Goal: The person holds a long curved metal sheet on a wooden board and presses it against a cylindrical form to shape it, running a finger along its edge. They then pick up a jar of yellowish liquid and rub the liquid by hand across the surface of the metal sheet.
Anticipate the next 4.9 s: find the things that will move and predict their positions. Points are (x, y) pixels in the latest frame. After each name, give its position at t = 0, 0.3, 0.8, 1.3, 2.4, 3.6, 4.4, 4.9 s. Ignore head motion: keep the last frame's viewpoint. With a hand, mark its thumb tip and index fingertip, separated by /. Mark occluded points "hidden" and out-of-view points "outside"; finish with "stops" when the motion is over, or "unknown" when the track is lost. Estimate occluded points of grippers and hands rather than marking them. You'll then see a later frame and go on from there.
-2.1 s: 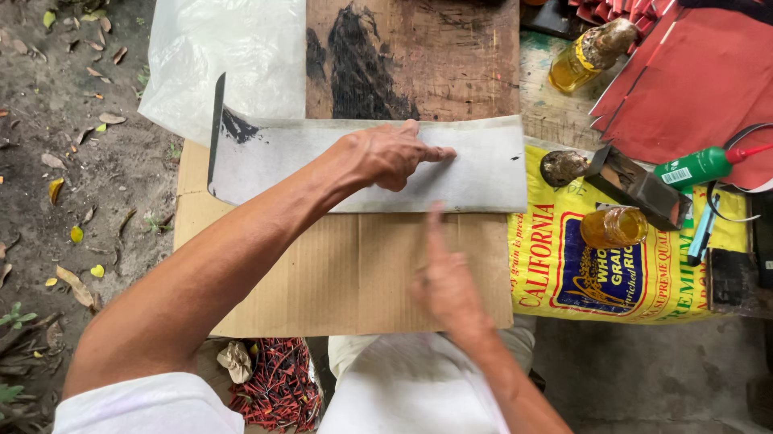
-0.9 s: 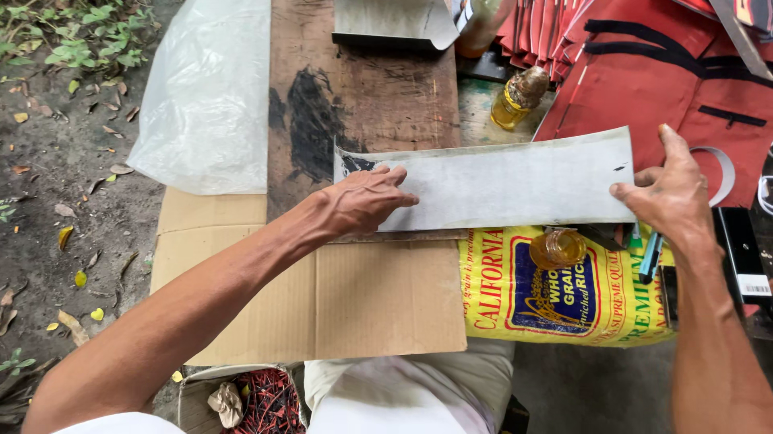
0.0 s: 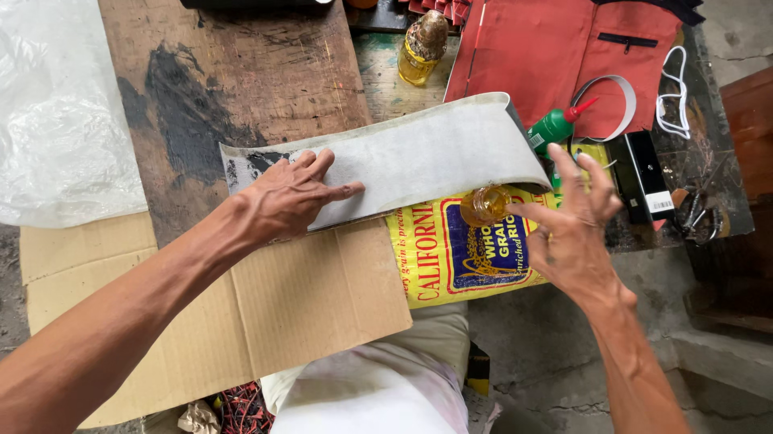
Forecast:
long curling sheet, pale inside and black outside: (389, 163) (388, 160) (390, 160) (394, 159) (408, 162) (404, 161) stops
left hand: (306, 205)/(361, 186) (302, 211)/(362, 184) (298, 221)/(362, 184) (299, 217)/(364, 185) (304, 199)/(362, 182) stops
right hand: (541, 231)/(512, 210) (529, 227)/(501, 213) (527, 226)/(500, 211) (548, 215)/(518, 213) (382, 270)/(407, 204) (301, 317)/(272, 247) (378, 279)/(364, 209) (408, 263)/(393, 205)

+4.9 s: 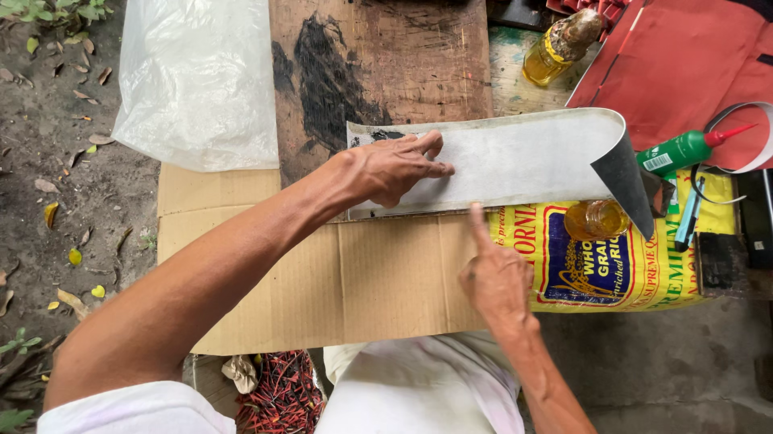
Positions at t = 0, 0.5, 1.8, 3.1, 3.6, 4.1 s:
long curling sheet, pale inside and black outside: (495, 162) (497, 163) (465, 174) (315, 86) (313, 92) (308, 106)
left hand: (391, 182)/(452, 170) (391, 190)/(455, 169) (297, 143)/(273, 70) (334, 134)/(327, 85) (332, 181)/(349, 132) (335, 186)/(356, 164)
right hand: (480, 263)/(478, 204) (400, 274)/(388, 206) (617, 182)/(704, 105) (368, 203)/(418, 155) outside outside

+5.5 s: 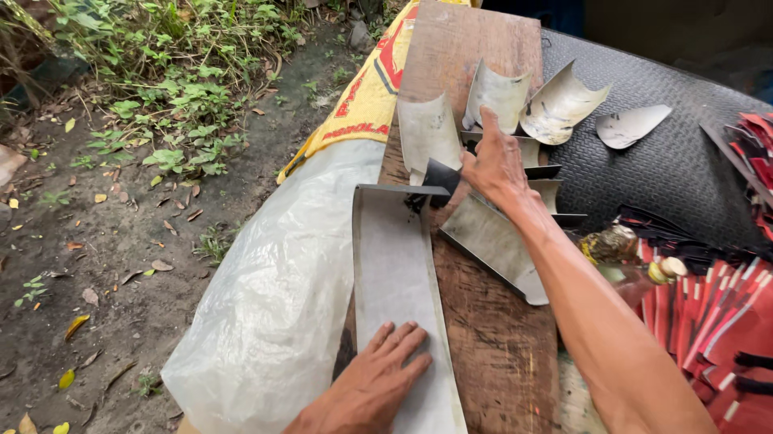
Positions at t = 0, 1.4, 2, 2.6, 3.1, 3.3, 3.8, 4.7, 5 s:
long curling sheet, pale inside and black outside: (401, 307) (404, 314) (395, 347) (397, 389) (507, 349) (500, 357) (483, 358) (474, 355) (476, 361)
small curved black-and-grey piece: (442, 180) (452, 158) (454, 160) (454, 160) hidden hidden hidden hidden hidden
left hand: (397, 395)/(425, 359) (408, 400)/(426, 371) outside/(423, 425) outside outside outside outside outside outside
right hand: (465, 154)/(486, 108) (455, 170)/(459, 106) (457, 312)/(466, 258) (416, 248)/(384, 181) (692, 357)/(631, 275) (691, 371)/(638, 300) outside outside outside

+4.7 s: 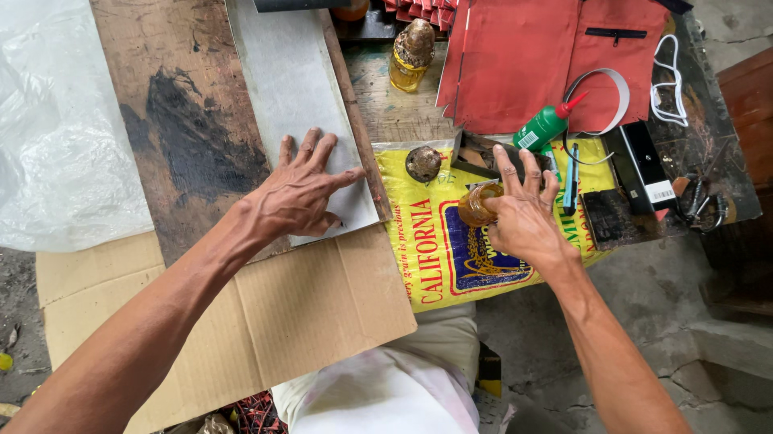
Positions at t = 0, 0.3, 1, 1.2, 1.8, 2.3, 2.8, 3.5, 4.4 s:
long curling sheet, pale inside and black outside: (300, 96) (304, 102) (311, 95) (315, 100) (320, 102) (322, 103) (321, 102) (326, 110) (328, 117)
left hand: (329, 228)/(363, 169) (330, 228)/(364, 169) (346, 222)/(378, 168) (349, 217)/(382, 165) (337, 187)/(385, 164) (339, 187)/(385, 166) (336, 191)/(382, 166) (338, 185)/(383, 167) (341, 192)/(385, 170)
right hand: (498, 231)/(488, 212) (524, 232)/(514, 202) (400, 289)/(405, 222) (388, 288)/(400, 217) (385, 287)/(396, 215) (363, 299)/(360, 223) (386, 279)/(392, 209) (369, 288)/(351, 220) (401, 282)/(383, 214)

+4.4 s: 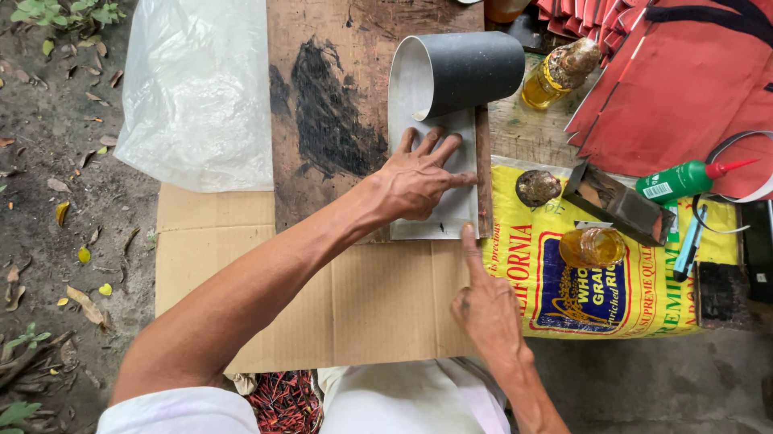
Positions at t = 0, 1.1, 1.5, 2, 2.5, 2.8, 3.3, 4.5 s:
long curling sheet, pale inside and black outside: (437, 115) (434, 119) (429, 122) (429, 121) (418, 135) (419, 139) (418, 135) (436, 132)
left hand: (428, 191)/(478, 180) (415, 193)/(471, 176) (409, 190)/(468, 176) (407, 197)/(463, 180) (396, 210)/(449, 195) (397, 214)/(450, 196) (393, 219)/(451, 193) (410, 201)/(472, 186)
right hand: (463, 296)/(465, 225) (523, 290)/(534, 254) (571, 352)/(641, 333) (610, 282)/(650, 239) (598, 282)/(579, 251) (610, 283)/(589, 253) (627, 305)/(610, 275) (458, 296)/(469, 228)

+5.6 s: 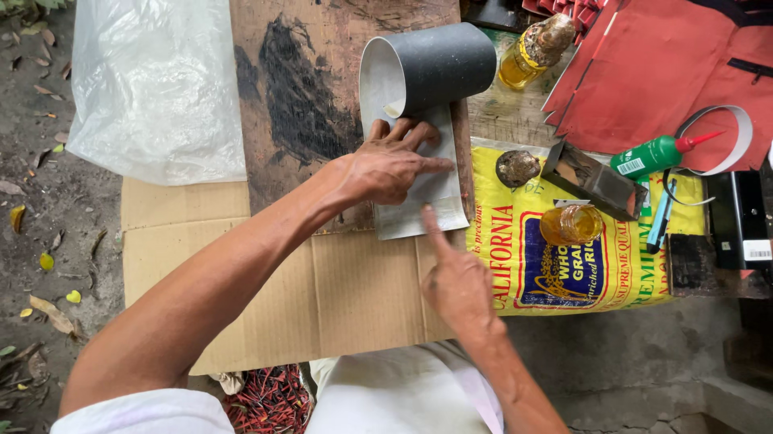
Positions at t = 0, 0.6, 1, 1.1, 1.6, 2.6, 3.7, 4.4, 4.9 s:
left hand: (388, 184)/(452, 169) (391, 182)/(454, 164) (390, 182)/(451, 166) (389, 182)/(449, 166) (383, 180)/(440, 162) (384, 178)/(444, 162) (382, 181)/(443, 142) (399, 158)/(424, 99) (402, 187)/(446, 124)
right hand: (453, 269)/(446, 203) (408, 271)/(407, 200) (444, 279)/(437, 210) (443, 283)/(430, 216) (431, 273)/(421, 210) (414, 287)/(394, 234) (468, 209)/(496, 181) (462, 239)/(493, 210) (464, 241)/(515, 193)

